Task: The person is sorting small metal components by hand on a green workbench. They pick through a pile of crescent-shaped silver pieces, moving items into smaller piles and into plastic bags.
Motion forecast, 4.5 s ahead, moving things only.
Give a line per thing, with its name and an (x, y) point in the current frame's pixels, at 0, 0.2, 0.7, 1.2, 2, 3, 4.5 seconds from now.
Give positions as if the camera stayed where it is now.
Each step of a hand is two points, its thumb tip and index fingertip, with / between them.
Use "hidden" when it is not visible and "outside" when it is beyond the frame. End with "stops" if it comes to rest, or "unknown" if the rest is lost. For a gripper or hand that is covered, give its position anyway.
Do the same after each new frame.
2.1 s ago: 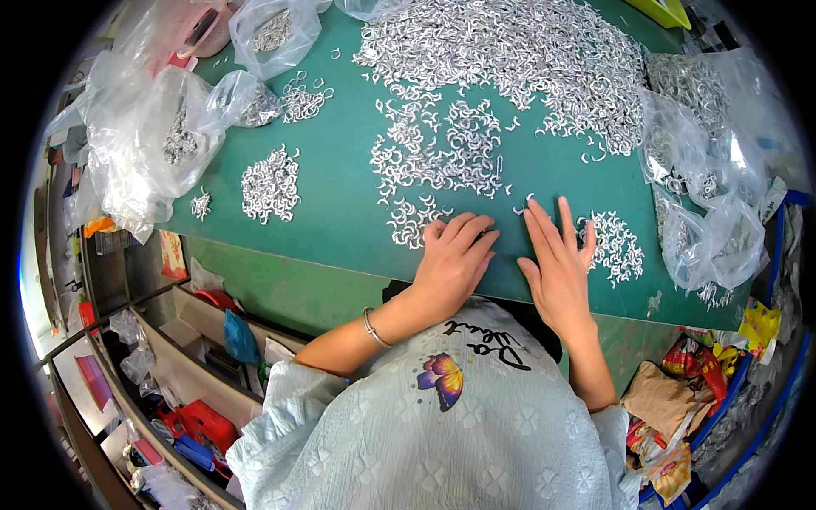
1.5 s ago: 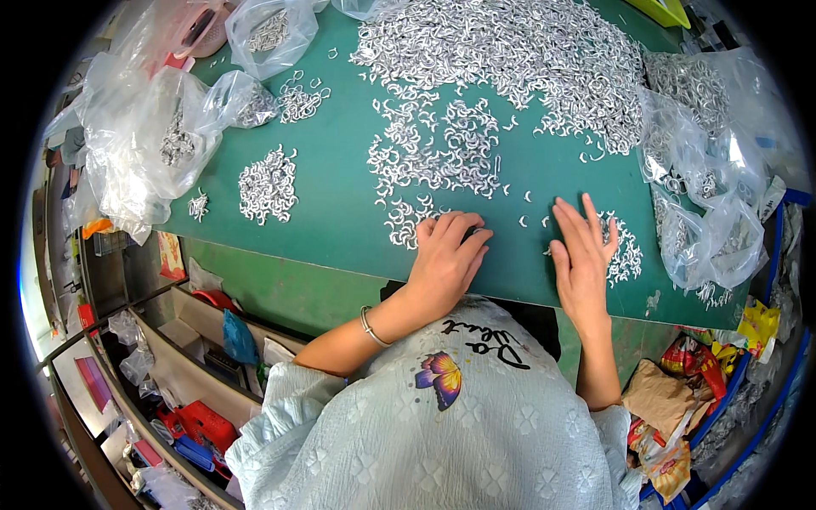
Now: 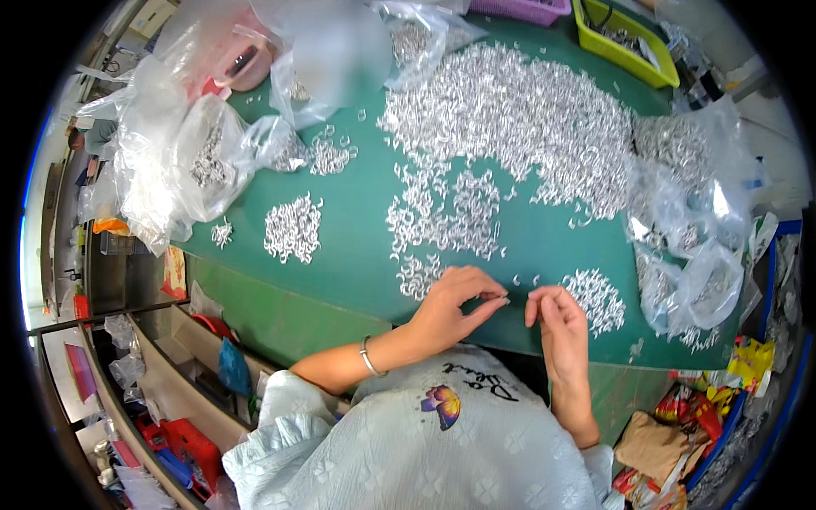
left hand: (499, 298)/(501, 290) (543, 166)/(539, 153) (529, 242)/(540, 224) (481, 304)/(492, 283) (474, 309)/(481, 292) (468, 296)/(474, 286) (472, 256)/(479, 237)
right hand: (541, 296)/(528, 297) (545, 297)/(534, 295) (544, 300)/(536, 294) (532, 323)/(544, 286) (510, 304)/(521, 265) (516, 261)/(521, 245) (527, 259)/(527, 238)

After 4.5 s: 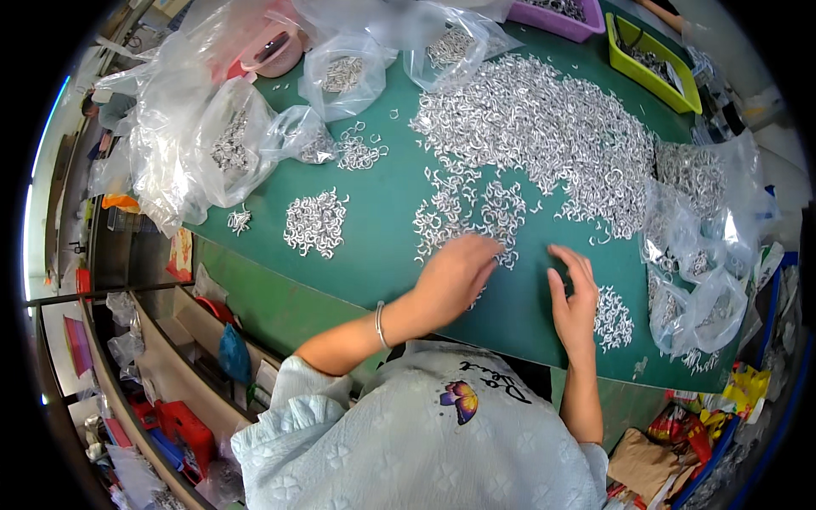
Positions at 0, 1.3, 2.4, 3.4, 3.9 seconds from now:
small bunch of silver crescent pieces: (438, 278) (438, 278) (453, 285) (428, 297) (363, 261)
left hand: (494, 265)/(503, 247) (500, 318)/(502, 297) (434, 278)/(436, 254) (423, 297)/(412, 259) (370, 270)/(348, 236)
right hand: (546, 273)/(548, 253) (535, 331)/(521, 296) (472, 343)/(488, 293) (433, 316)/(426, 269) (385, 275)/(367, 240)

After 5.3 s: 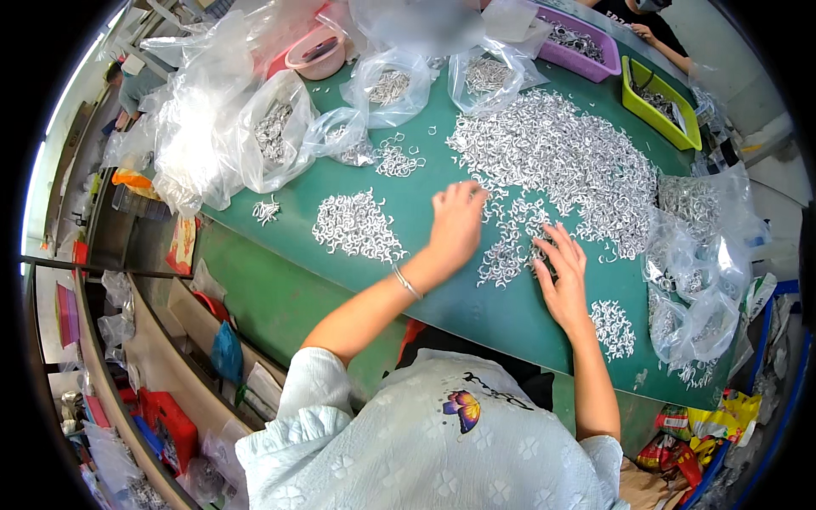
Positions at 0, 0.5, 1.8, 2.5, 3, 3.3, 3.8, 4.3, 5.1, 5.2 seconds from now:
large handful of silver crescent pieces: hidden hidden hidden (555, 170) (537, 196) (535, 196) (528, 235) (533, 242) (526, 243) (526, 243)
left hand: (474, 211)/(486, 193) (485, 209)/(490, 201) (488, 125)/(495, 123) (542, 168)/(545, 140) (522, 201)/(543, 180) (527, 196)/(540, 168) (504, 267)/(526, 237) (505, 289)/(523, 255) (489, 310)/(503, 289) (492, 317)/(506, 299)
right hand: (535, 264)/(535, 245) (545, 215)/(549, 212) (552, 265)/(549, 256) (564, 194)/(580, 173) (532, 215)/(545, 189) (525, 219)/(544, 189) (515, 291)/(524, 251) (551, 298)/(559, 274) (519, 322)/(534, 285) (516, 327)/(528, 289)

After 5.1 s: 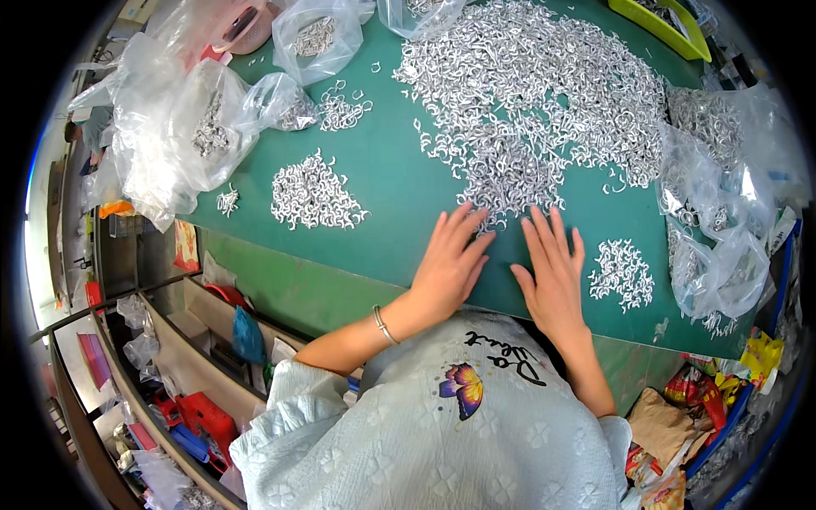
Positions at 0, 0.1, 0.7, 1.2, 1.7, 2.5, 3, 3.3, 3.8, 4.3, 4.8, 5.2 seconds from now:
left hand: (478, 260)/(490, 236) (482, 269)/(495, 247) (481, 267)/(496, 246) (518, 268)/(527, 249) (495, 269)/(504, 254) (481, 275)/(488, 256) (471, 267)/(479, 245) (466, 275)/(473, 255) (468, 280)/(474, 258) (470, 280)/(481, 262) (485, 299)/(492, 280) (480, 295)/(487, 280)
right hand: (515, 271)/(528, 227) (513, 276)/(522, 231) (541, 299)/(555, 260) (550, 301)/(563, 264) (545, 304)/(563, 261) (515, 297)/(521, 254) (489, 326)/(496, 273) (490, 311)/(498, 261) (514, 303)/(518, 257) (520, 304)/(523, 258) (513, 297)/(522, 250) (545, 297)/(559, 252)

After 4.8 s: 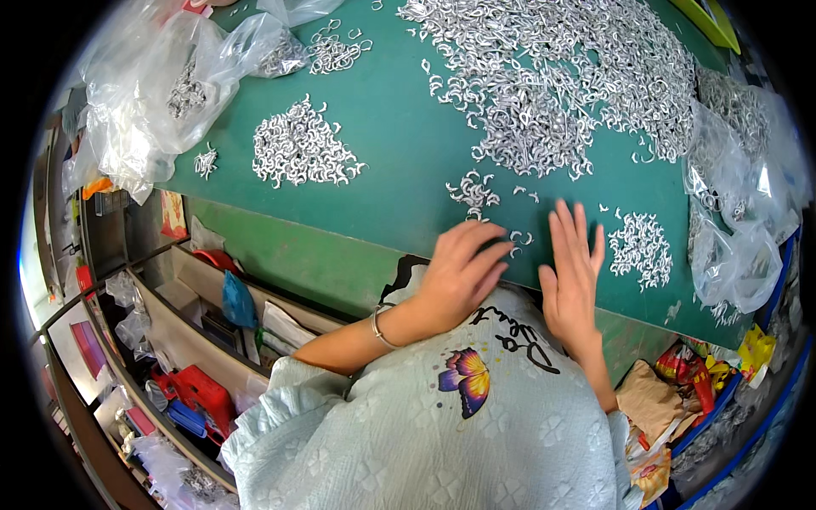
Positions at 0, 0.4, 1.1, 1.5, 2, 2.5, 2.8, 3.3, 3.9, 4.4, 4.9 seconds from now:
left hand: (496, 266)/(507, 246) (492, 262)/(501, 246) (474, 252)/(478, 228) (491, 271)/(492, 241) (503, 264)/(498, 230) (474, 248)/(471, 225) (504, 272)/(501, 243) (449, 231)/(452, 215) (469, 225)/(470, 186) (473, 224)/(481, 205) (493, 243)/(503, 225)
right hand: (528, 266)/(541, 214) (560, 266)/(579, 219) (503, 284)/(507, 232) (505, 303)/(511, 248) (528, 265)/(525, 219) (516, 272)/(511, 226) (521, 286)/(529, 237) (497, 260)/(498, 207) (509, 283)/(520, 233) (529, 269)/(541, 219) (528, 280)/(535, 237)

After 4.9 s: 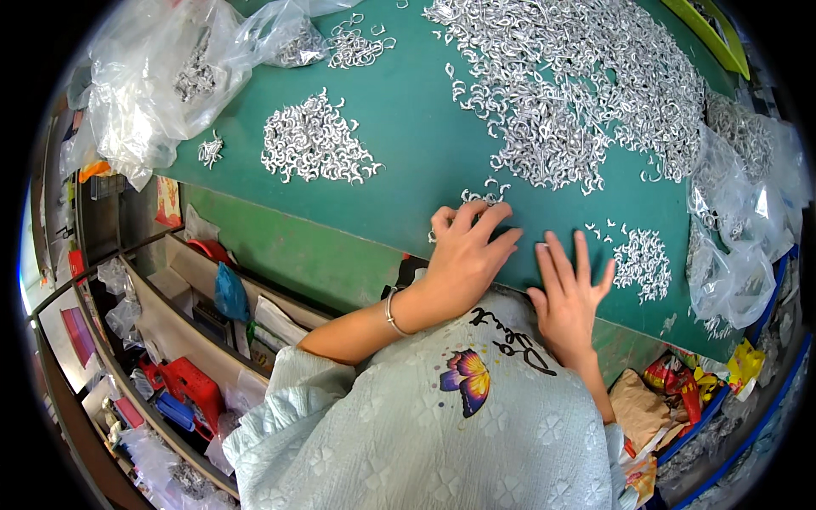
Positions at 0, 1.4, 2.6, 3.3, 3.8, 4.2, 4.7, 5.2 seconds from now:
left hand: (502, 251)/(514, 234) (484, 246)/(492, 227) (503, 280)/(510, 259) (458, 255)/(467, 241) (458, 235)/(462, 212) (462, 230)/(461, 200) (460, 230)/(462, 211) (454, 225)/(458, 207)
right hand: (532, 288)/(542, 247) (521, 303)/(539, 250) (524, 291)/(517, 247) (507, 292)/(498, 235) (514, 253)/(517, 205) (498, 270)/(501, 217) (483, 283)/(483, 228) (489, 285)/(485, 235)

